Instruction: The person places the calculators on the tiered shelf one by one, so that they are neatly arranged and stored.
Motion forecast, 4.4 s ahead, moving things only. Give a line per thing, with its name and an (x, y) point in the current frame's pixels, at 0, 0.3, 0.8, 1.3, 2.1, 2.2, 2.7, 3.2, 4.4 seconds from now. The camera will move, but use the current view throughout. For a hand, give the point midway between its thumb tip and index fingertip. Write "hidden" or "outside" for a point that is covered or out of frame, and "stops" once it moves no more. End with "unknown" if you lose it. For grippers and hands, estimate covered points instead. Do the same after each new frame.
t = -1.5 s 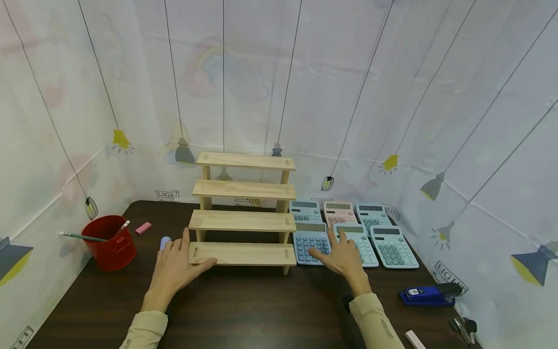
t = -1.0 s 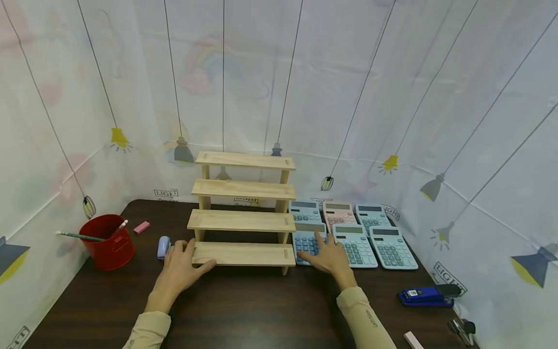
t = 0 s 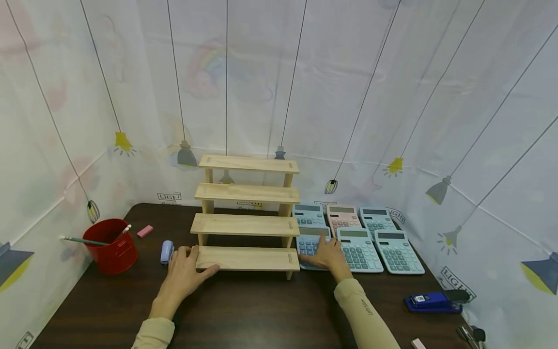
blue calculator with blue keys: (314, 247) (314, 247) (317, 247) (322, 238) (324, 198) (321, 193) (307, 174) (296, 166) (275, 161)
right hand: (321, 242) (320, 243) (323, 242) (328, 233) (329, 197) (327, 191) (313, 172) (302, 165) (284, 169)

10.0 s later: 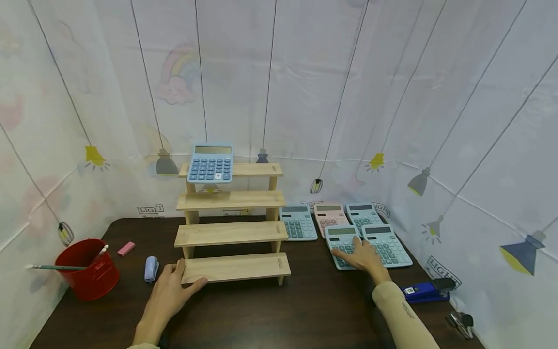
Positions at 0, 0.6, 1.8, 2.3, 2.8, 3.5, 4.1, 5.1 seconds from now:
mint green calculator: (346, 247) (342, 248) (333, 227) (326, 210) (312, 188) (287, 168) (275, 166) (263, 166)
right hand: (352, 241) (347, 245) (338, 224) (330, 208) (317, 187) (294, 168) (282, 166) (272, 167)

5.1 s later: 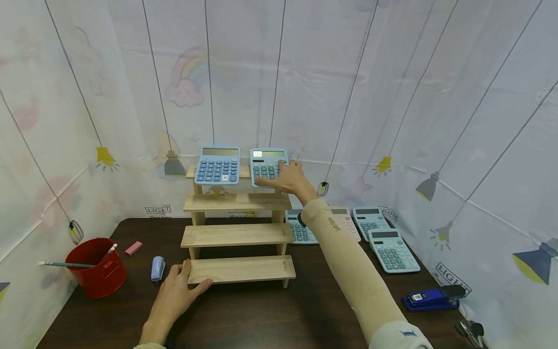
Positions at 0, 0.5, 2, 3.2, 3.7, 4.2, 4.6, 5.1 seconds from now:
right hand: (278, 169) (274, 168) (284, 170) (331, 224) (358, 232) (376, 233) (385, 234) (390, 241)

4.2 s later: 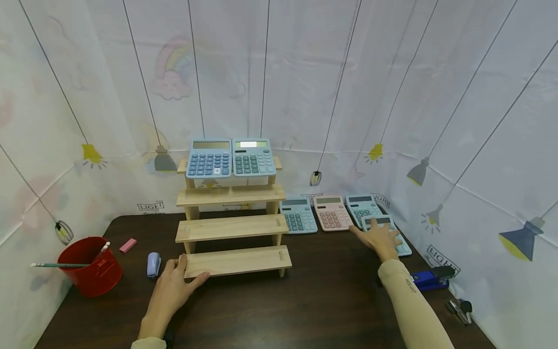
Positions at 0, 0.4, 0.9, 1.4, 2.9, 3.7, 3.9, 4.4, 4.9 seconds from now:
mint green calculator: (386, 236) (386, 236) (385, 236) (380, 236) (349, 241) (317, 215) (312, 207) (293, 199) (278, 201)
right hand: (369, 221) (378, 221) (383, 228) (380, 231) (353, 237) (324, 214) (318, 207) (301, 200) (288, 203)

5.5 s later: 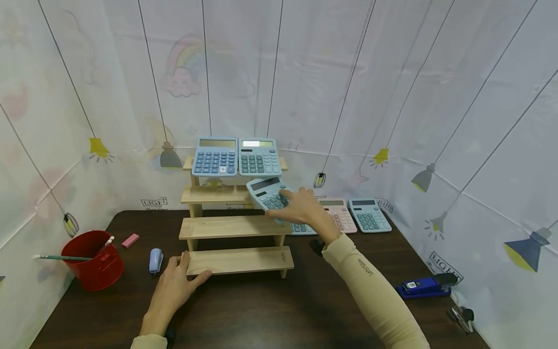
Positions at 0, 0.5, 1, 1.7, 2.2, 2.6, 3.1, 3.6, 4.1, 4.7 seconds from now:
mint green calculator: (273, 200) (266, 197) (261, 193) (255, 193) (240, 192) (231, 192) (219, 191) (214, 190) stops
right hand: (283, 201) (277, 197) (270, 193) (263, 194) (252, 197) (243, 197) (232, 195) (227, 194) (233, 199) (275, 204)

